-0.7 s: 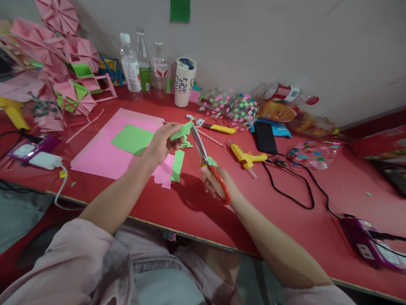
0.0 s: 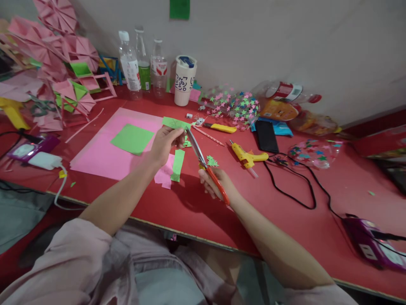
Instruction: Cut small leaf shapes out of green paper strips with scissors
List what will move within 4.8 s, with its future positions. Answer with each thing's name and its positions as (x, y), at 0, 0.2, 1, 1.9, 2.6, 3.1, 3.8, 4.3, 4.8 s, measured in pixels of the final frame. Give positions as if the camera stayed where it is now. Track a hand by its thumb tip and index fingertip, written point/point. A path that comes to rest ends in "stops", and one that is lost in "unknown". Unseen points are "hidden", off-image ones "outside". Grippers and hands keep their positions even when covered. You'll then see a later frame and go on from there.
red and yellow handled scissors: (206, 166) (205, 167) (205, 166) (205, 165) (204, 165) (207, 165) (206, 167) (206, 167) (220, 156)
green paper strip: (176, 124) (176, 124) (178, 126) (177, 126) (175, 127) (182, 132) (183, 132) (184, 133) (196, 154)
left hand: (183, 129)/(184, 136) (183, 129)/(183, 139) (184, 131)/(184, 140) (183, 130)/(184, 139) (181, 128)/(181, 138) (188, 131)/(186, 141) (190, 132)/(188, 143) (192, 133)/(189, 144) (202, 157)/(196, 163)
right hand: (196, 168)/(204, 181) (197, 169)/(203, 182) (197, 168)/(204, 182) (197, 168)/(204, 181) (197, 167)/(204, 182) (200, 168)/(202, 182) (197, 168)/(202, 183) (199, 167)/(202, 181) (206, 161)/(210, 173)

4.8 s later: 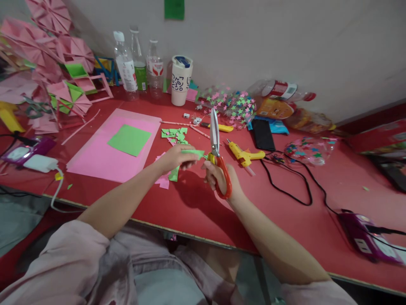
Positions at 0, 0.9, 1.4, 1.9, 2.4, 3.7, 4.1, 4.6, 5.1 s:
red and yellow handled scissors: (217, 155) (209, 159) (202, 164) stops
green paper strip: (193, 153) (185, 133) (173, 123) (171, 122) (173, 123) (176, 120) (176, 119) stops
left hand: (199, 156)/(193, 162) (189, 142)/(187, 145) (176, 133)/(176, 134) (175, 132)/(174, 134) (175, 133)/(175, 134) (178, 130)/(177, 133) stops
right hand: (203, 160)/(207, 172) (200, 164)/(205, 174) (193, 172)/(200, 180) (192, 173)/(200, 180) (193, 172)/(200, 181) (196, 167)/(200, 182) (195, 167)/(201, 182) (197, 168)/(200, 182) (198, 169)/(199, 183)

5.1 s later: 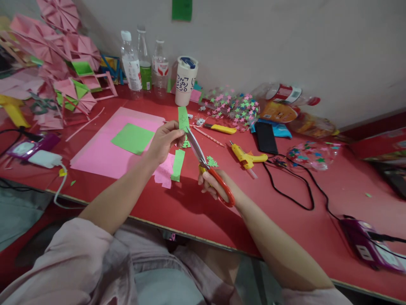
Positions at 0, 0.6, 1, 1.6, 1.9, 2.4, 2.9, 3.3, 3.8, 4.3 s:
left hand: (183, 132)/(180, 134) (182, 132)/(180, 134) (182, 132)/(179, 134) (182, 132)/(179, 134) (181, 131)/(180, 136) (185, 132)/(184, 140) (186, 133)/(183, 141) (187, 134)/(184, 142) (185, 134)/(183, 140) (180, 128)/(178, 134)

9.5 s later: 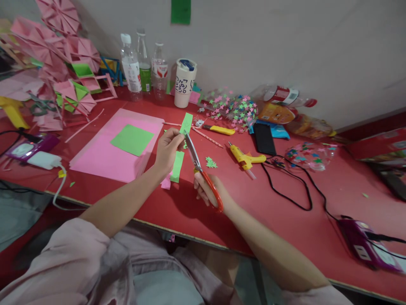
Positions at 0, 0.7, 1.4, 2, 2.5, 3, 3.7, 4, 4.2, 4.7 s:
green paper strip: (187, 125) (188, 124) (190, 130) (188, 135) (188, 137) (190, 138) (185, 137) (186, 137) (185, 137) (192, 136)

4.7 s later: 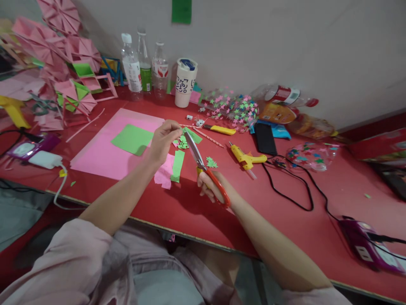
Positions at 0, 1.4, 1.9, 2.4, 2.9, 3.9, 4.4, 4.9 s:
red and yellow handled scissors: (205, 169) (202, 169) (203, 169) (219, 157) (236, 151) (245, 149) (223, 156) (219, 156)
green paper strip: (193, 136) (196, 133) (196, 134) (198, 141) (213, 154) (223, 149) (205, 160) (197, 143)
left hand: (181, 131)/(180, 133) (184, 134)/(183, 137) (185, 135)/(183, 138) (188, 141)/(186, 144) (198, 154)/(194, 157) (206, 160)/(207, 155) (201, 161)/(195, 163) (194, 147)/(191, 152)
right hand: (198, 171)/(202, 184) (196, 170)/(200, 185) (197, 169)/(202, 185) (208, 160)/(211, 173) (218, 157)/(225, 167) (226, 153)/(231, 160) (212, 163)/(214, 167) (207, 162)/(214, 171)

